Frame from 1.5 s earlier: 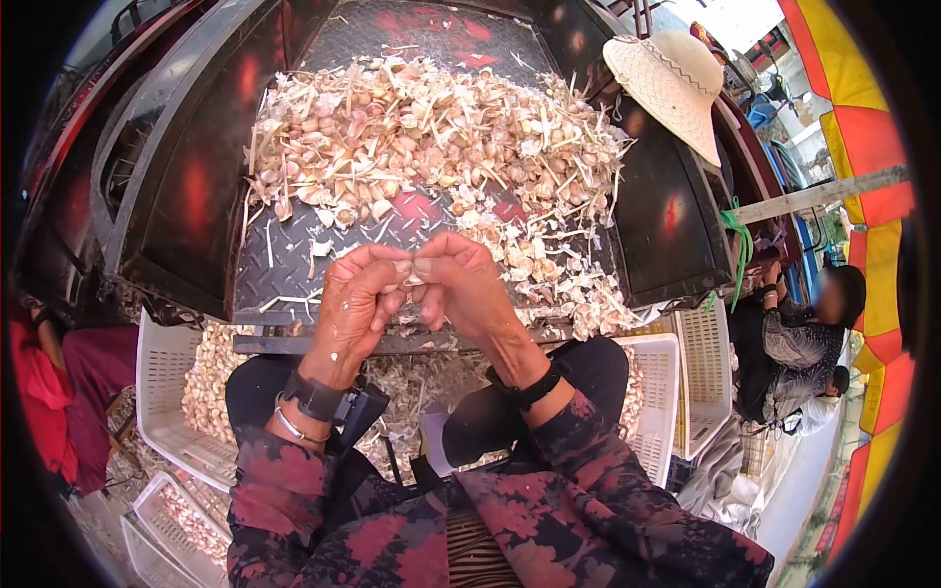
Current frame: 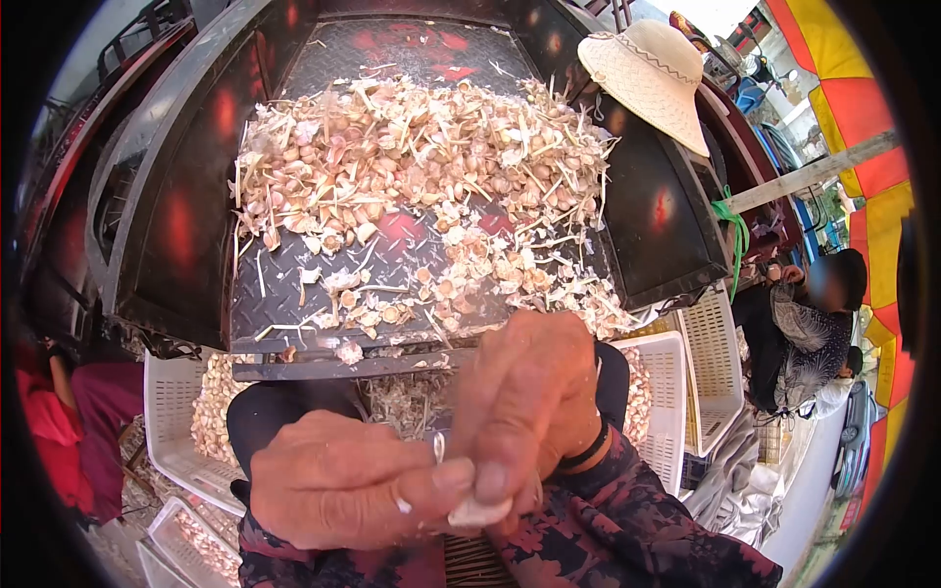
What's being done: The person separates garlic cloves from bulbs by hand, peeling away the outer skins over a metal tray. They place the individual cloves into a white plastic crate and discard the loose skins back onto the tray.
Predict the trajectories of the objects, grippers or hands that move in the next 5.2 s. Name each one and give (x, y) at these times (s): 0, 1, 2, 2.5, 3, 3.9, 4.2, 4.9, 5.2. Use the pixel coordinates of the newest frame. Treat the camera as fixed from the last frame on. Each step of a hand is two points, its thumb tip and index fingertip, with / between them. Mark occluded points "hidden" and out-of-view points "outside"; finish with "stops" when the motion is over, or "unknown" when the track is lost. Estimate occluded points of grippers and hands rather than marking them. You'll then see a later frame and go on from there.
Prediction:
pale garlic clove: (479, 510) (548, 577) (674, 393) hidden hidden hidden hidden hidden hidden
small garlic clove: hidden hidden hidden hidden hidden (391, 283) (401, 281) (543, 311) (591, 321)
left hand: (444, 508)/(455, 471) outside (680, 389)/(679, 387) (669, 395)/(669, 383) (457, 356)/(458, 351) (379, 275)/(388, 273) (384, 275)/(395, 275) (361, 266)/(370, 265) (335, 258)/(340, 248)
right hand: (506, 491)/(481, 472) outside (694, 384)/(689, 376) (692, 366)/(689, 355) (374, 228)/(364, 216) (407, 301)/(391, 272) (402, 274)/(399, 270) outside/(507, 579) outside

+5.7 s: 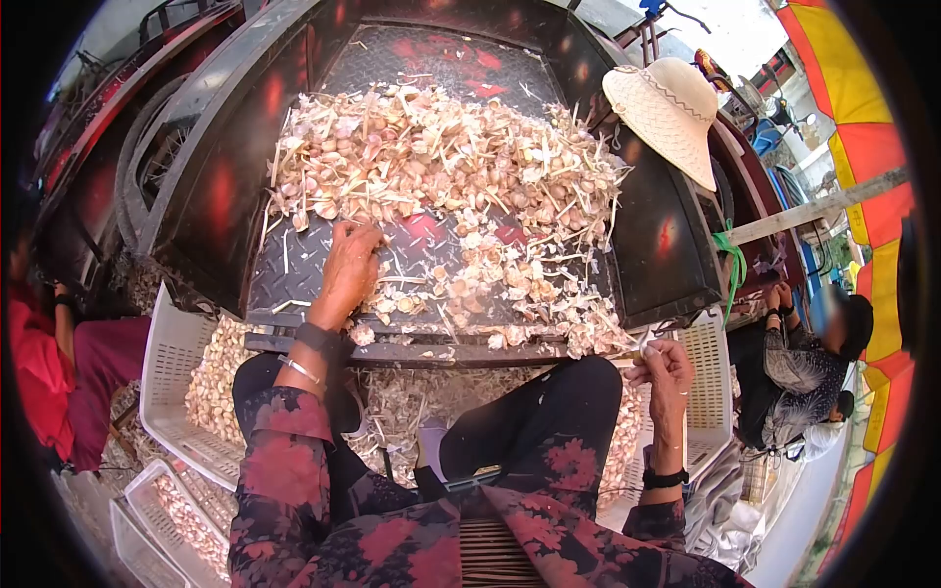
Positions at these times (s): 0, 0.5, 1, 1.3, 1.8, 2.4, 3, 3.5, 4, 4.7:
slender garlic clove: hidden hidden hidden (342, 234) (337, 227) (336, 226) (392, 257) (431, 280) (525, 499) hidden
left hand: (369, 253)/(379, 234) (372, 284)/(373, 281) (350, 250)/(346, 246) (337, 237)/(336, 234) (330, 233)/(332, 233) (327, 234)/(330, 232) (392, 276)/(390, 266) (423, 283)/(424, 282) (458, 477)/(490, 460) (554, 581)/(589, 581)
right hand: (650, 353)/(648, 349) (634, 353)/(631, 350) (449, 283)/(446, 272) (426, 230)/(426, 223) (377, 239)/(379, 235) (368, 255)/(365, 249) (396, 248)/(389, 240) (440, 267)/(439, 264) (542, 456)/(542, 434) (665, 525)/(647, 524)

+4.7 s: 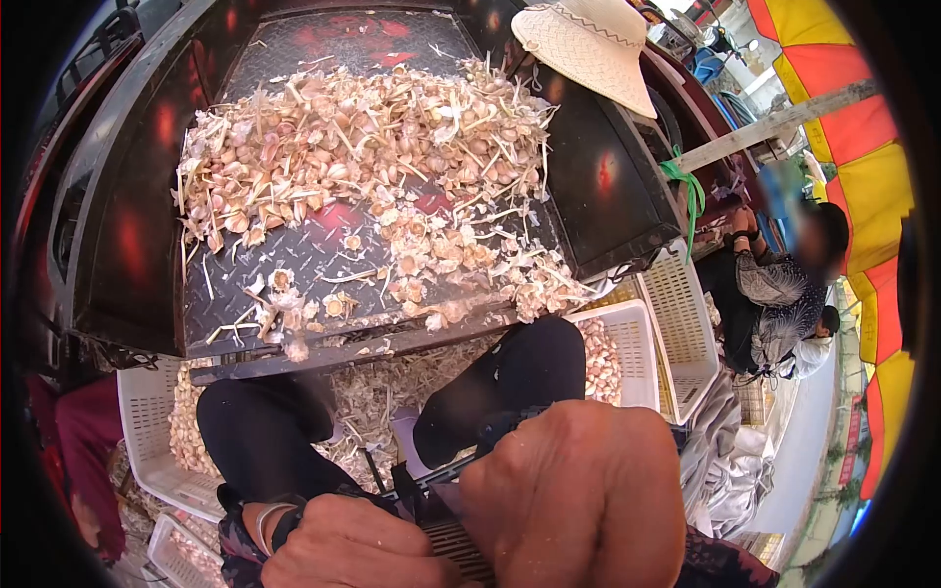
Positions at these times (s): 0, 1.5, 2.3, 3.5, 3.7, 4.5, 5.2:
garlic clove with papery skin: hidden hidden (342, 246) (420, 524) (340, 338) (546, 326) hidden
left hand: outside (335, 271)/(333, 261) (342, 252)/(350, 244) (393, 531)/(388, 508) (348, 362)/(325, 319) (483, 356)/(496, 319) (345, 283)/(338, 268)
right hand: outside/(590, 571) (375, 176)/(388, 178) (356, 263)/(335, 231) (471, 526)/(441, 505) (361, 384)/(344, 319) (560, 322)/(559, 317) (395, 201)/(390, 191)

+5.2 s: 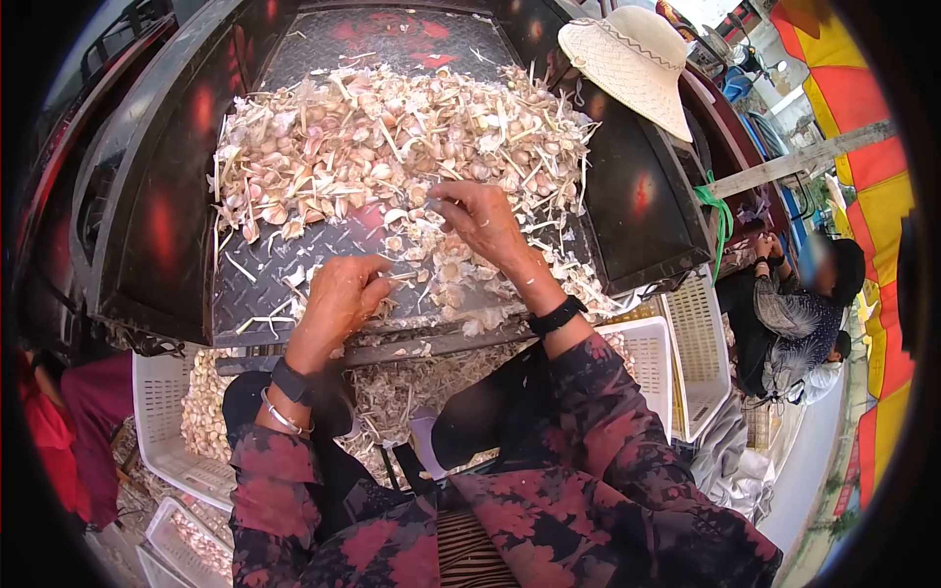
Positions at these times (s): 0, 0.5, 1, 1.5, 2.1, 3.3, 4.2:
small garlic clove: hidden (386, 217) (379, 256) (375, 262) hidden hidden hidden
pale garlic clove: hidden hidden (399, 216) (399, 216) (399, 216) (384, 214) (370, 259)
left hand: (390, 285)/(383, 269) (391, 267)/(386, 246) (368, 251)/(382, 238) (374, 268)/(370, 247) outside (368, 265)/(359, 243) (371, 260)/(375, 254)
right hand: (444, 207)/(440, 197) (395, 217)/(399, 226) (398, 258)/(386, 246) (397, 258)/(380, 248) outside (391, 226)/(388, 214) (387, 250)/(375, 248)

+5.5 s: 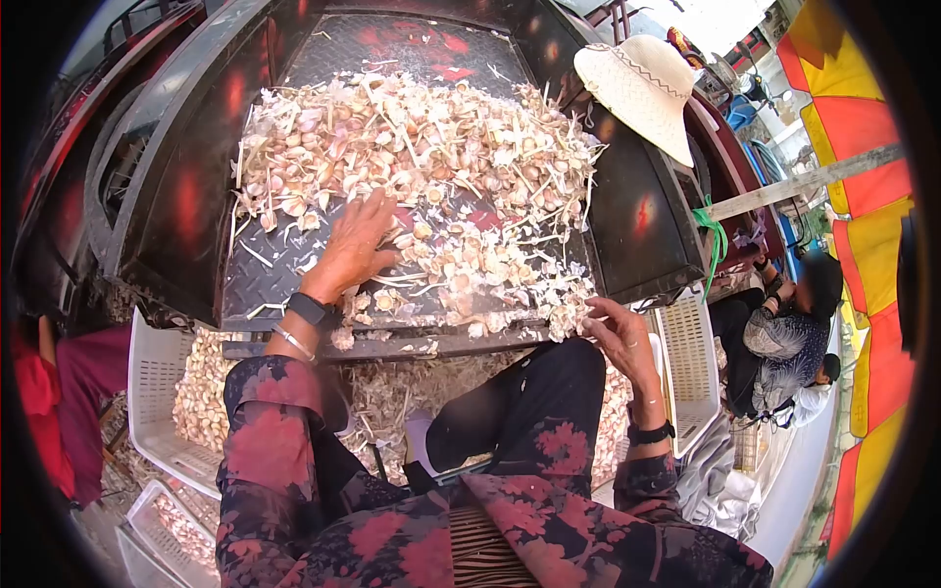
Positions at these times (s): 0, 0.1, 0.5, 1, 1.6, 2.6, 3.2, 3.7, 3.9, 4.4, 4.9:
garlic piece with root base: hidden hidden hidden (401, 246) (430, 256) (508, 459) (484, 313) hidden hidden hidden hidden
garlic piece with white skin: hidden hidden hidden hidden hidden hidden hidden (385, 242) (385, 242) (380, 229) (419, 256)
left hand: (386, 257)/(389, 202) (372, 259)/(369, 205) (367, 262)/(356, 229) (387, 244)/(397, 238) (422, 275)/(415, 247) (492, 444)/(488, 416) (480, 337)/(480, 292) (375, 287)/(368, 279) (367, 271)/(359, 268) (365, 265)/(362, 247) (418, 262)/(421, 252)
right hand: (586, 323)/(587, 306) (534, 281)/(531, 266) (427, 240)/(422, 231) (411, 237)/(395, 231) (445, 251)/(427, 234) (516, 455)/(520, 405) (495, 318)/(480, 302) (617, 337)/(617, 328) (474, 254)/(468, 242) (382, 247)/(387, 245) (437, 235)/(430, 240)

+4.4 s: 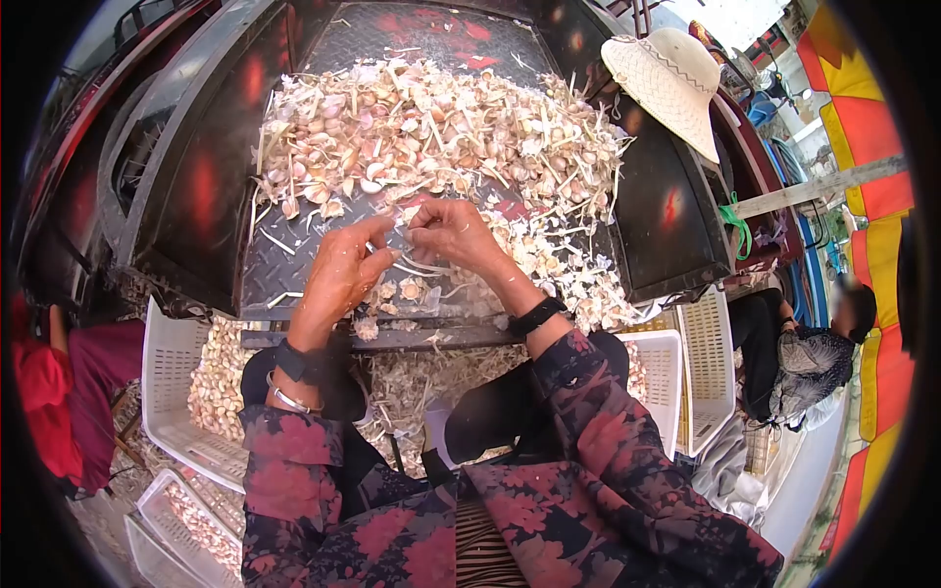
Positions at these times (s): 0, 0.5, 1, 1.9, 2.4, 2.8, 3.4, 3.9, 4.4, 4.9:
garlic piece with white skin: (407, 218) (452, 245) (552, 438) (530, 380) (519, 349) (516, 294) (638, 320) hidden hidden hidden
pinkish garlic clove: hidden hidden hidden hidden hidden hidden hidden hidden (404, 203) (414, 228)
left hand: (393, 254)/(389, 235) (451, 252)/(453, 241) (520, 435)/(537, 409) (545, 578)/outside (507, 368)/(510, 334) (489, 322)/(494, 284) (482, 307)/(496, 256) (403, 281)/(408, 254) (390, 245)/(385, 222) (407, 227)/(416, 221)
right hand: (409, 236)/(414, 234) (471, 225)/(463, 230) (584, 411)/(567, 391) (644, 540)/(624, 543) (518, 391)/(529, 329) (528, 304)/(502, 301) (634, 314)/(627, 318) (573, 278)/(568, 267) (416, 213)/(412, 206) (426, 229)/(421, 221)

